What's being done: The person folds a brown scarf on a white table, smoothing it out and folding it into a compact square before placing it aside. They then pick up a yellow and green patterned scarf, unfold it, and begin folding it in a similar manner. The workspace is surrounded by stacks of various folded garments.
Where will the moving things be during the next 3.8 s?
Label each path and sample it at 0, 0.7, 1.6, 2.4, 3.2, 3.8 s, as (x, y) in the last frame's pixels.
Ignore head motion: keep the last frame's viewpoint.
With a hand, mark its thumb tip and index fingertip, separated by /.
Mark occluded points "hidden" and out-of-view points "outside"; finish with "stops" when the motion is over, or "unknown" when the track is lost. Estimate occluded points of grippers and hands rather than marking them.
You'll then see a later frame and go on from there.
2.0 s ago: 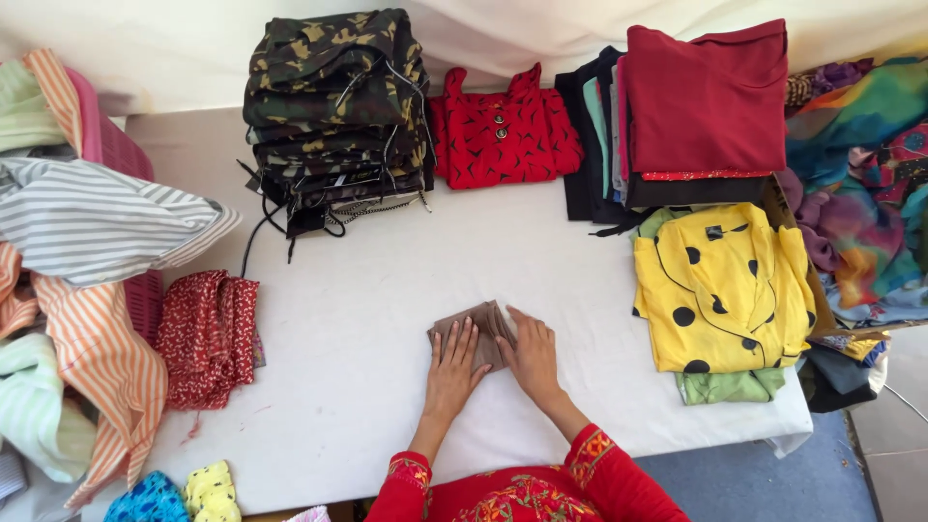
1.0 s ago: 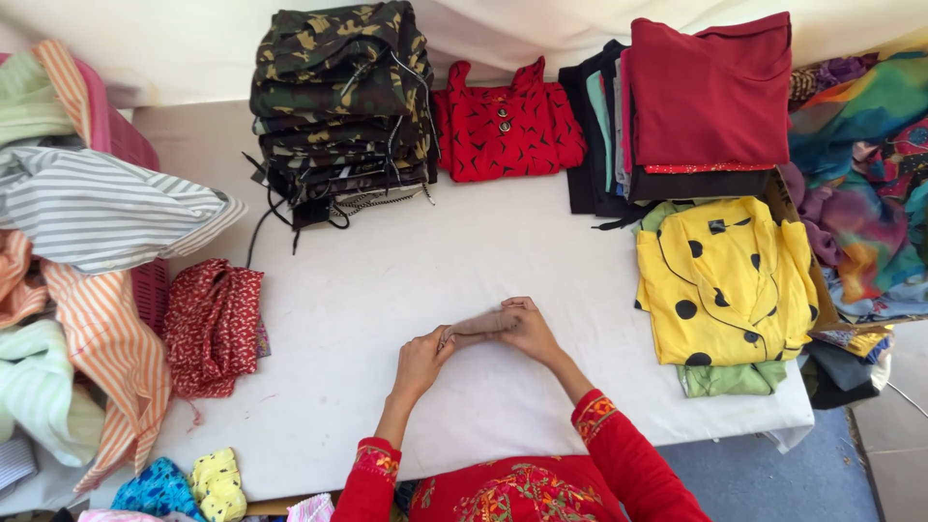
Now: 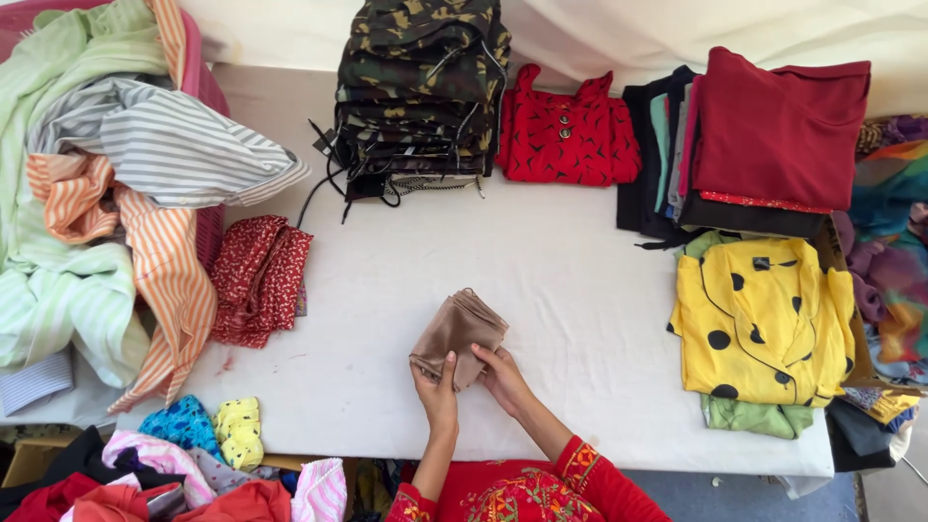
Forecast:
brown scarf: (458, 339) (482, 315) (325, 293) (296, 267) hidden hidden
folded red floral cloth stack: (261, 280) (261, 280) (248, 262) (243, 265) (245, 263) (229, 264)
left hand: (452, 353)/(428, 343) (369, 315)/(343, 304) (245, 276)/(235, 274) (287, 277)/(258, 248) (279, 271)/(261, 243) (271, 220)/(271, 185)
right hand: (478, 346)/(470, 340) (499, 323)/(498, 319) (343, 290)/(343, 285) (293, 277)/(293, 263) (288, 272)/(288, 261) (360, 318)/(356, 296)

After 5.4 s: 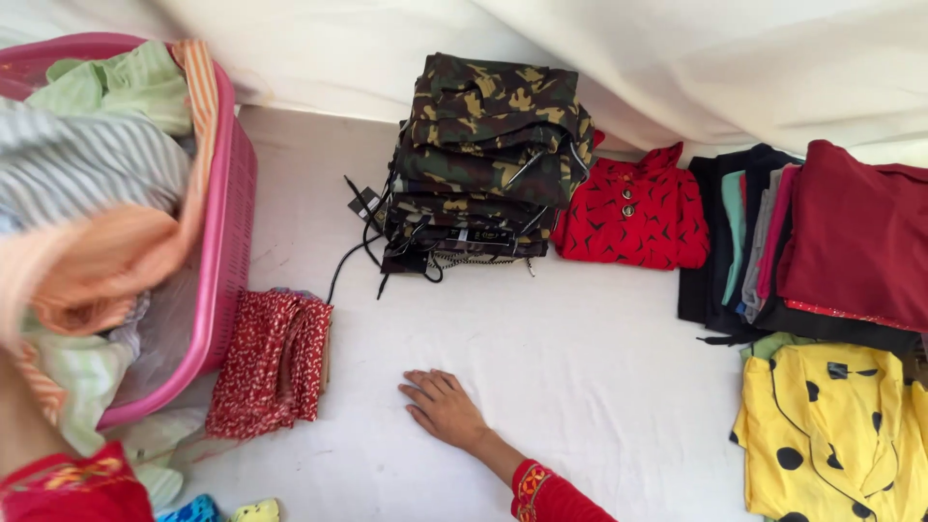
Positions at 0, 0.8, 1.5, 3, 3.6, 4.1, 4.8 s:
grey and white striped shirt: (80, 167) (139, 197) stops
orange and white striped shirt: (94, 268) (81, 342) (51, 328) hidden hidden hidden hidden
left hand: (35, 338)/(38, 339) (109, 401)/(8, 456) (146, 322)/(66, 339) (613, 492)/(625, 458) (646, 412)/(635, 385) (602, 420)/(589, 394) (649, 423)/(638, 398)
right hand: (409, 407)/(403, 385) (411, 411)/(404, 388) (413, 409)/(407, 387) (709, 467)/(707, 451) outside (817, 401)/(801, 403) outside

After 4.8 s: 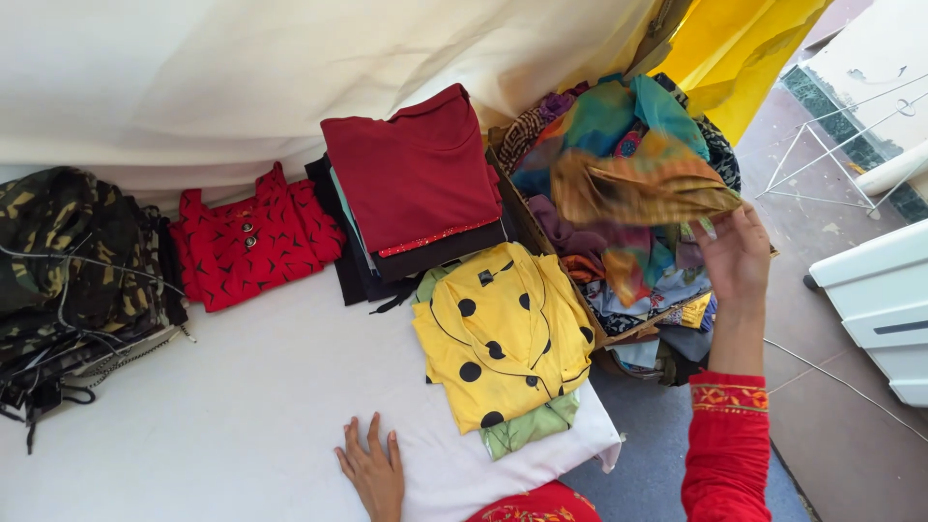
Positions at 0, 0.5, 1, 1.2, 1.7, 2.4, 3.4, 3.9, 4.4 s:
yellow and green patterned scarf: (641, 188) (461, 331) (391, 416) (315, 485) outside (228, 491) (101, 399) outside (250, 467)
left hand: (391, 435)/(374, 418) (391, 433)/(383, 414) (356, 512)/(352, 492) outside outside outside outside outside outside
right hand: (735, 214)/(726, 207) (459, 457)/(457, 449) outside outside outside (390, 450)/(389, 427) (304, 283)/(289, 273) (433, 386)/(429, 378) (499, 333)/(492, 331)

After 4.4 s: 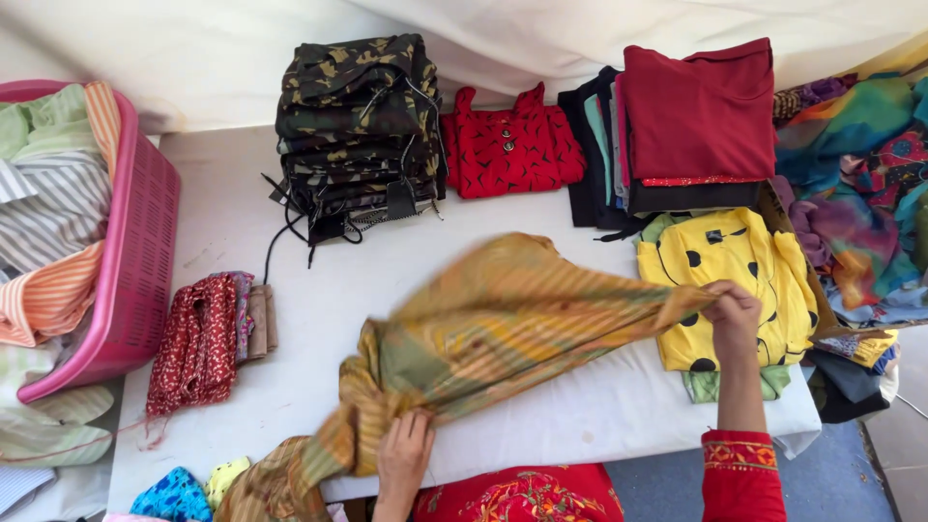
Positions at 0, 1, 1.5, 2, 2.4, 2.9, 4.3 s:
yellow and green patterned scarf: (457, 341) (359, 324) (465, 320) (474, 322) (488, 307) (443, 311) (456, 363)
left hand: (430, 432)/(428, 419) (372, 425)/(365, 409) (348, 447)/(340, 427) (325, 399)/(326, 378) (304, 413)/(297, 398) (279, 425)/(272, 421) (243, 463)/(215, 480)
right hand: (712, 295)/(707, 291) (731, 302)/(724, 295) (759, 317)/(755, 312) (774, 275)/(773, 270) (803, 298)/(802, 297) (772, 314)/(775, 311) (752, 368)/(757, 360)

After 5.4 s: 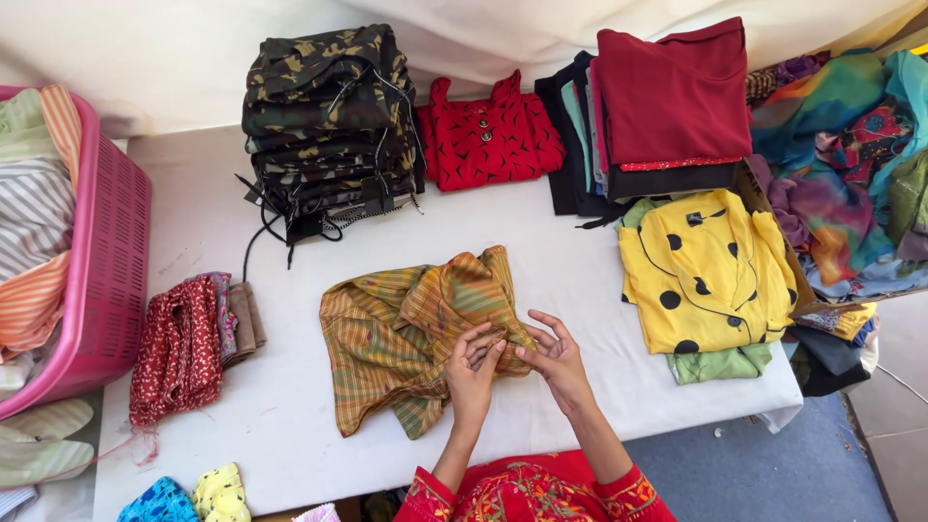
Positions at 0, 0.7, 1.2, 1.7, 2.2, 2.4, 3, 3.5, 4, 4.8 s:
yellow and green patterned scarf: (420, 334) (419, 321) (413, 319) (414, 318) (420, 311) (431, 310) (455, 295) (435, 325) (439, 319) (414, 337)
left hand: (501, 344)/(487, 325) (503, 353)/(478, 321) (499, 353)/(467, 322) (501, 355)/(470, 334) (511, 356)/(496, 325) (498, 367)/(503, 341) (515, 414)/(508, 403) (399, 373)/(380, 355) (409, 350)/(402, 362) (534, 378)/(528, 354)
right hand: (519, 352)/(529, 313) (518, 338)/(521, 308) (509, 351)/(523, 314) (514, 348)/(520, 344) (518, 341)/(526, 326) (556, 328)/(561, 318) (558, 326)/(558, 313) (608, 342)/(608, 326) (605, 348)/(604, 338) (556, 362)/(544, 343)

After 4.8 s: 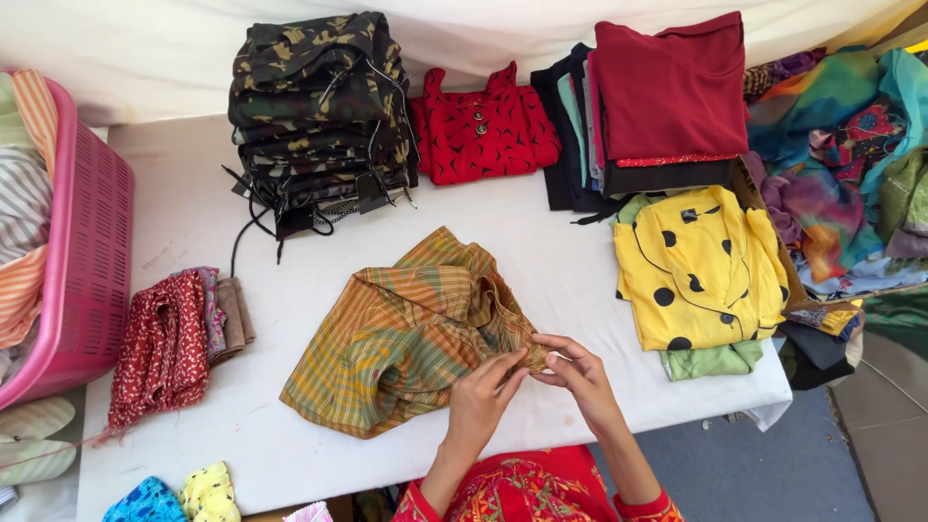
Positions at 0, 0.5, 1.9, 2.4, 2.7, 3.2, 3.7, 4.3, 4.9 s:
yellow and green patterned scarf: (406, 334) (401, 338) (408, 369) (469, 345) (482, 333) (463, 330) (452, 317) (438, 273) (436, 314)
left hand: (528, 375)/(522, 351) (519, 374)/(518, 361) (478, 369)/(471, 364) (416, 387)/(411, 348) (339, 386)/(367, 366) (402, 488)/(414, 474) (348, 421)/(335, 420) (412, 466)/(409, 457) (441, 467)/(452, 455)
right hand: (549, 358)/(538, 339) (539, 370)/(529, 352) (580, 356)/(589, 357) (665, 331)/(673, 330) (659, 328)/(667, 330) (656, 315)/(663, 315) (633, 299)/(636, 285) (612, 240)/(603, 227) (592, 296)/(586, 286)

